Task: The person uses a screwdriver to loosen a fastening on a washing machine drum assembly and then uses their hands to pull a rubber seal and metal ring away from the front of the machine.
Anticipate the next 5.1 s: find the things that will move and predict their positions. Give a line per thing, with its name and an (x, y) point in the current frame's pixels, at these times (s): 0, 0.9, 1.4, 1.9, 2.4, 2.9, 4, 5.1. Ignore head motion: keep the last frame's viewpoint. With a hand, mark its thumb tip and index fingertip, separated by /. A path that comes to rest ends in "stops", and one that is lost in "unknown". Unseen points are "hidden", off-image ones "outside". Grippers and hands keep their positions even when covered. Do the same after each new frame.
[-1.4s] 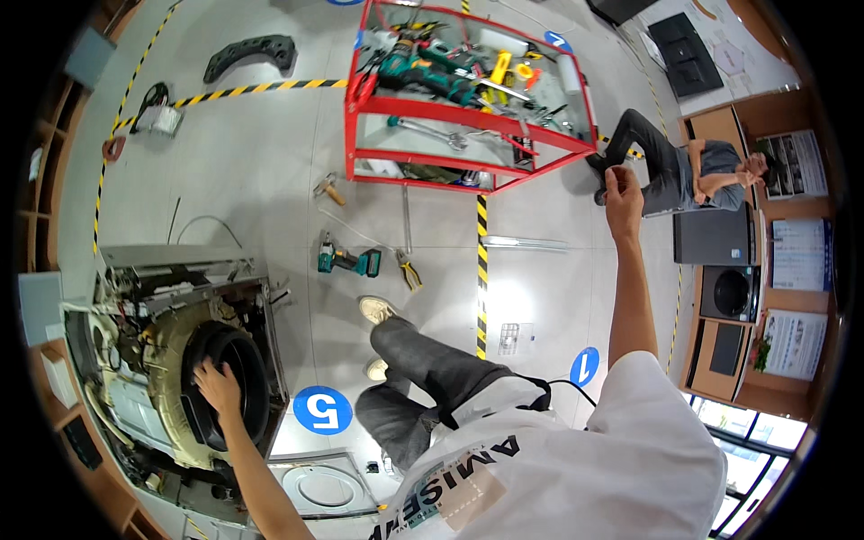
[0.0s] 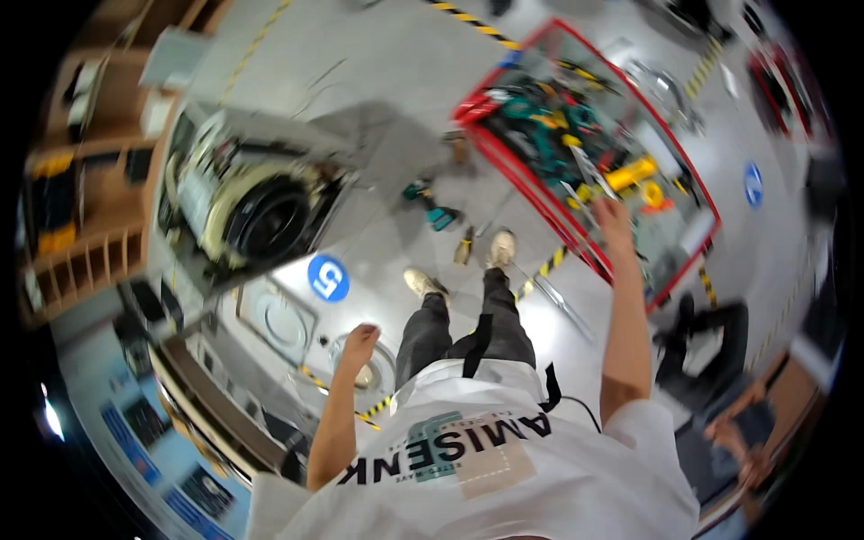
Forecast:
yellow and black screwdriver: hidden (244, 321) (247, 305) (220, 222) (238, 241) (252, 257) (374, 212) (379, 221)
chrome T-handle socket wrench: (594, 174) hidden hidden hidden hidden hidden (612, 195) (602, 182)
left hand: (376, 333)/(373, 331) (239, 331)/(253, 335) (259, 313)/(255, 313) (240, 235)/(242, 223) (234, 239)/(247, 231) (248, 264)/(261, 246) (367, 223)/(370, 210) (374, 229)/(374, 219)
right hand: (593, 200)/(590, 206) (314, 366)/(318, 360) (242, 320)/(237, 290) (228, 241)/(212, 220) (237, 270)/(227, 250) (271, 226)/(274, 231) (615, 231)/(618, 229) (582, 189)/(598, 203)

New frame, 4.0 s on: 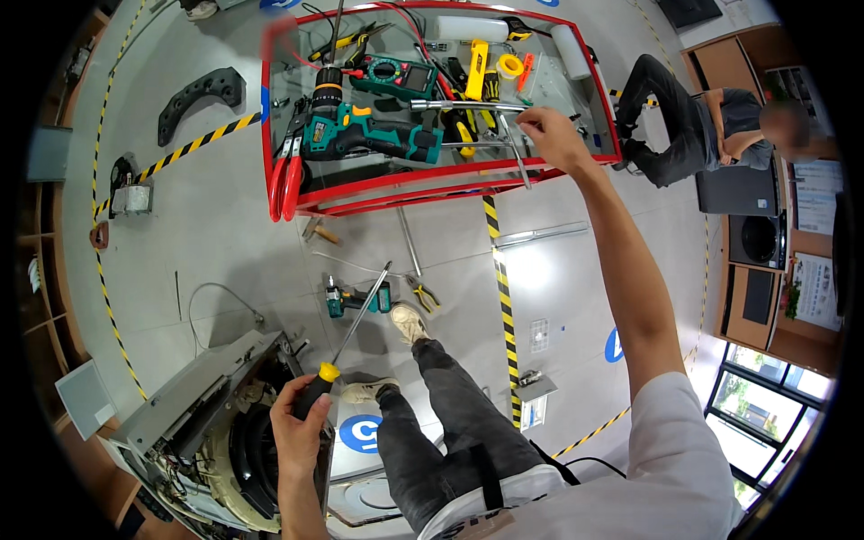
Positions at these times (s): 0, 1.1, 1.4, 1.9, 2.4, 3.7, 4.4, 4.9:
yellow and black screwdriver: (323, 379) (337, 378) (343, 384) (345, 331) (402, 105) hidden hidden hidden
yellow and black screwdriver: (458, 128) (457, 126) (469, 97) (508, 112) (566, 230) (298, 539) (251, 509) (248, 502)
chrome T-handle socket wrench: (479, 105) (458, 105) (467, 77) (484, 76) (484, 76) hidden hidden hidden
left hand: (330, 397)/(317, 381) (342, 391)/(331, 380) (347, 398)/(335, 386) (354, 346)/(337, 327) (394, 116)/(386, 100) (322, 538)/(313, 529) (262, 521)/(249, 518) (259, 513)/(246, 512)
right hand: (519, 128)/(518, 123) (451, 132)/(476, 127) (462, 101)/(484, 102) (519, 118)/(533, 129) (580, 242)/(561, 249) (247, 499)/(249, 495) (238, 396)/(240, 391) (239, 404)/(240, 400)

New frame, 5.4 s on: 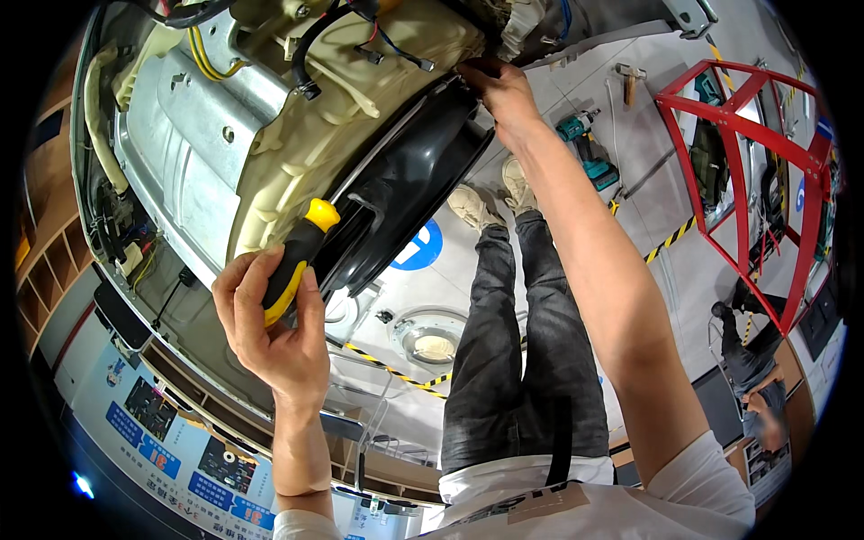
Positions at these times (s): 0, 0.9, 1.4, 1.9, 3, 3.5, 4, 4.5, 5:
yellow and black screwdriver: (311, 229) (310, 234) (308, 219) (292, 206) (316, 223) (317, 233) (308, 229) (321, 222) (305, 223)
left hand: (305, 274)/(276, 250) (305, 274)/(277, 253) (302, 256)/(270, 229) (274, 250)/(239, 227) (303, 274)/(292, 224) (309, 272)/(297, 224) (303, 266)/(291, 215) (304, 257)/(297, 212) (304, 268)/(291, 205)
right hand: (457, 67)/(454, 65) (455, 69)/(451, 68) (455, 69)/(453, 68) (454, 71)/(451, 68) (450, 73)/(450, 70) (448, 72)/(449, 69) (447, 72)/(450, 70) (369, 190)/(358, 168) (356, 194)/(347, 170)

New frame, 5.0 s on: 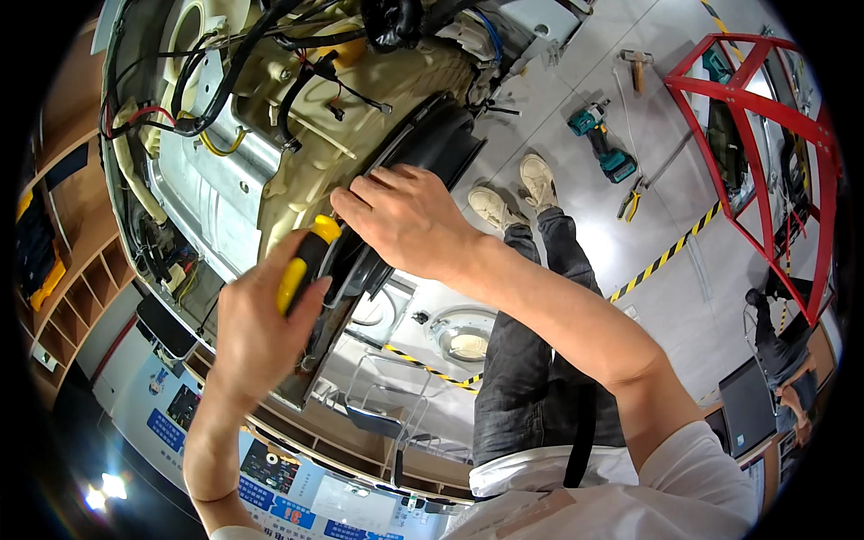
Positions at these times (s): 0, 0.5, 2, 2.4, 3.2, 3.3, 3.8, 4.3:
left hand: (319, 278)/(305, 228) (315, 260)/(308, 224) (307, 244)/(289, 238) (305, 248)/(291, 247) (295, 241)/(318, 254) (286, 238)/(319, 257) (284, 233)/(324, 255) (301, 259)/(284, 233)
right hand: (359, 214)/(349, 195) (356, 212)/(351, 198) (364, 198)/(354, 181) (367, 206)/(360, 188) (369, 207)/(360, 184) (368, 208)/(357, 182) (371, 208)/(357, 178) (368, 203)/(355, 175)

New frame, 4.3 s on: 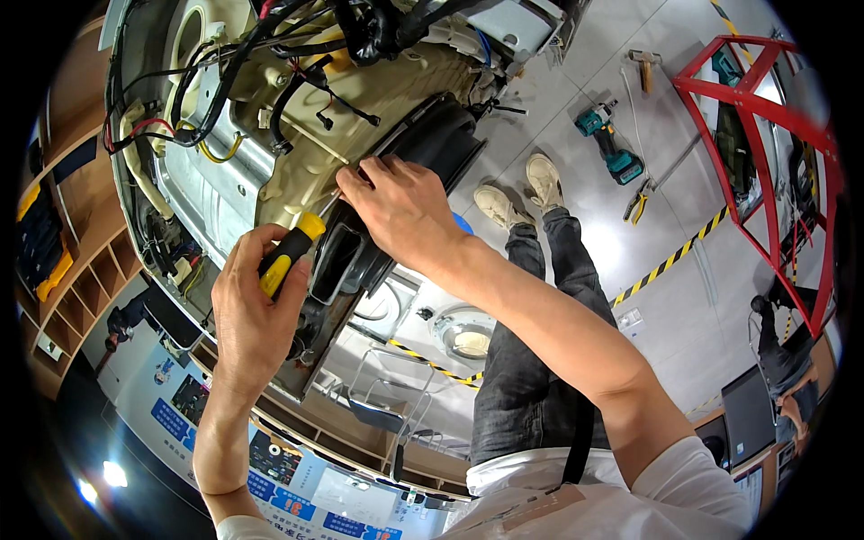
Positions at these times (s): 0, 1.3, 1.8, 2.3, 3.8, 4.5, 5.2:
yellow and black screwdriver: (300, 239) (305, 232) (313, 243) (318, 245) (307, 239) stops
left hand: (298, 261)/(281, 235) (302, 245)/(294, 243) (315, 263)/(298, 237) (327, 264)/(311, 245) (308, 258)/(286, 230) (306, 247)/(309, 246) (309, 267)/(290, 235)
right hand: (365, 205)/(352, 178) (359, 183)/(362, 168) (363, 189)/(364, 179) (362, 189)/(367, 179) (366, 175)/(369, 161) (380, 172)/(372, 156) (380, 174)/(373, 158)

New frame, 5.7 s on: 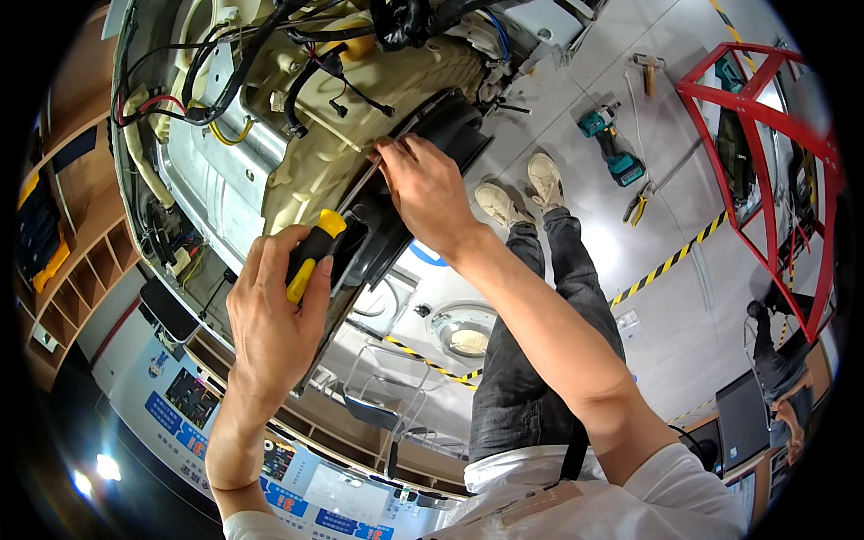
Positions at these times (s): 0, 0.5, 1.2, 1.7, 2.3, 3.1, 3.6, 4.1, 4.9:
left hand: (320, 263)/(303, 234) (311, 245)/(307, 246) (311, 271)/(294, 233) (314, 280)/(296, 241) (312, 272)/(302, 237) (312, 264)/(295, 238) (316, 254)/(306, 242) (301, 244)/(293, 232) (301, 250)/(286, 232)

